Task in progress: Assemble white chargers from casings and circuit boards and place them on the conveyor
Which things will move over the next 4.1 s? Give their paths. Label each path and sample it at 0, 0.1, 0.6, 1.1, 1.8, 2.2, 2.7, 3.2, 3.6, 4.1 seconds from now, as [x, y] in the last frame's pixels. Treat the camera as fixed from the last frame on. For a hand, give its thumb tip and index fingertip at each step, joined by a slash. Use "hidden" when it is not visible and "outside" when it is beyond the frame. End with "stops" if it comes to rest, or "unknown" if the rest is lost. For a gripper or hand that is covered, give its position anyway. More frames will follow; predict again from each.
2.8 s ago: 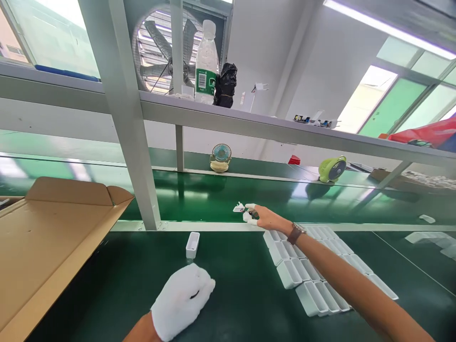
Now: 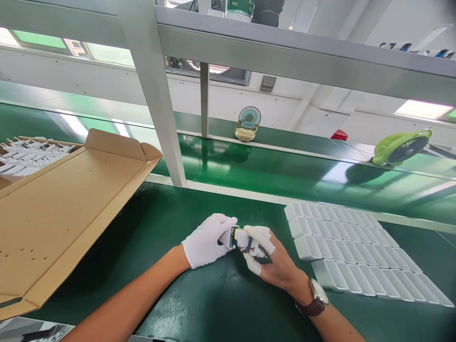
white charger casing: [228, 237] [228, 238] [227, 238] [228, 241] [237, 248] [238, 246] [254, 274] [235, 237] stops
circuit board with white plug: [242, 238] [241, 239] [241, 239] [239, 241] [249, 257] [256, 254] [263, 298] [227, 229] stops
left hand: [226, 244]/[238, 222] [226, 244]/[238, 223] [228, 243]/[239, 227] [228, 245]/[241, 236] [240, 262]/[245, 245] [237, 250]/[240, 229] [243, 285]/[253, 278] [236, 246]/[235, 238] [231, 236]/[231, 211] [225, 235]/[232, 211]
right hand: [252, 253]/[247, 229] [252, 253]/[246, 230] [252, 253]/[247, 230] [248, 254]/[244, 231] [253, 246]/[246, 229] [258, 231]/[250, 218] [254, 229]/[248, 222] [257, 233]/[247, 224] [244, 250]/[236, 234] [242, 251]/[231, 237]

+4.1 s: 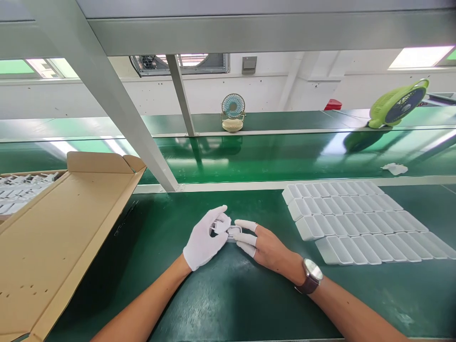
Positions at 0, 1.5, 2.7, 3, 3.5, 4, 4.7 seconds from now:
white charger casing: [234, 234] [229, 241] [234, 250] [232, 249] [231, 246] [231, 249] [238, 238]
circuit board with white plug: [222, 226] [224, 225] [235, 229] [232, 230] [233, 230] [233, 230] [230, 220]
left hand: [222, 233]/[226, 208] [227, 220]/[223, 207] [238, 242]/[239, 226] [228, 228]/[230, 219] [221, 225]/[229, 218] [227, 231]/[235, 219] [234, 235]/[233, 220]
right hand: [242, 245]/[229, 234] [239, 238]/[228, 226] [241, 226]/[234, 231] [240, 228]/[234, 236] [241, 227]/[234, 237] [240, 229]/[235, 238] [238, 240]/[231, 226]

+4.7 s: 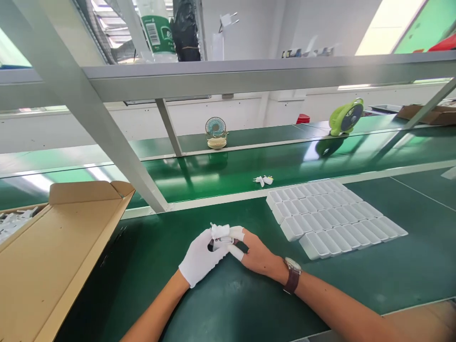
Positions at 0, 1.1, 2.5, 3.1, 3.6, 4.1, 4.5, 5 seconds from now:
white charger casing: [223, 242] [204, 181] [183, 187] hidden hidden hidden hidden hidden
circuit board with white plug: [220, 232] [187, 179] hidden hidden hidden hidden hidden hidden
white charger casing: [289, 230] [289, 230] [289, 226] [219, 209] [212, 223] [213, 225] [222, 237] [225, 240]
circuit board with white plug: [264, 181] [264, 181] hidden [274, 223] [248, 231] [244, 231] [238, 227] [233, 235]
left hand: [225, 246]/[224, 232] [207, 185]/[201, 184] [297, 241]/[296, 234] [227, 212]/[222, 217] [217, 228]/[214, 235] [218, 235]/[206, 209] [223, 247]/[222, 220] [226, 247]/[225, 222]
right hand: [229, 250]/[221, 237] [231, 262]/[229, 252] [234, 276]/[232, 272] [242, 236]/[243, 231] [239, 239]/[237, 225] [252, 237]/[242, 222] [249, 238]/[239, 217] [246, 246]/[233, 231]

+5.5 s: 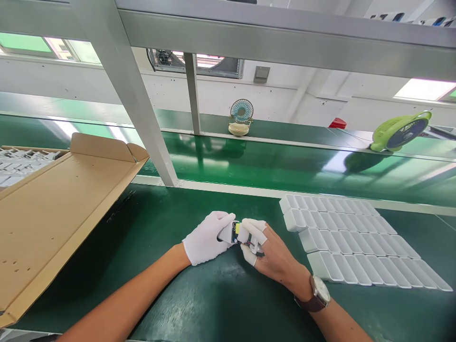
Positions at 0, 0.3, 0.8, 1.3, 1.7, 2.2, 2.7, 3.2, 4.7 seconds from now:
white charger casing: [227, 232] [227, 233] [230, 234] [228, 235] [226, 231] [225, 236] [223, 230] [225, 235] [238, 229]
circuit board with white plug: [242, 233] [241, 233] [242, 235] [223, 234] [219, 224] [220, 226] [220, 217] [219, 225] [234, 220]
left hand: [228, 240]/[236, 216] [230, 240]/[237, 217] [233, 241]/[241, 223] [235, 220]/[225, 233] [223, 235]/[226, 211] [222, 224]/[225, 221] [213, 214]/[219, 201] [222, 220]/[225, 214] [231, 230]/[232, 210]
right hand: [249, 245]/[242, 223] [249, 245]/[241, 222] [246, 245]/[238, 222] [252, 235]/[243, 222] [239, 248]/[229, 230] [233, 245]/[223, 231] [232, 238]/[224, 227] [228, 243]/[221, 228] [243, 217]/[235, 220]

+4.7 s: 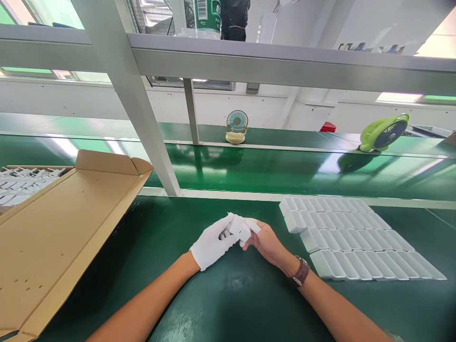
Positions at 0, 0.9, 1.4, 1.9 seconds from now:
white charger casing: [242, 234] [222, 227] [200, 180] [197, 172]
circuit board with white plug: [237, 225] [218, 219] [198, 174] [192, 168]
left hand: [235, 235]/[235, 216] [232, 239]/[227, 224] [206, 180]/[202, 178] [199, 173]/[195, 172]
right hand: [246, 221]/[238, 225] [238, 251]/[231, 249] unknown

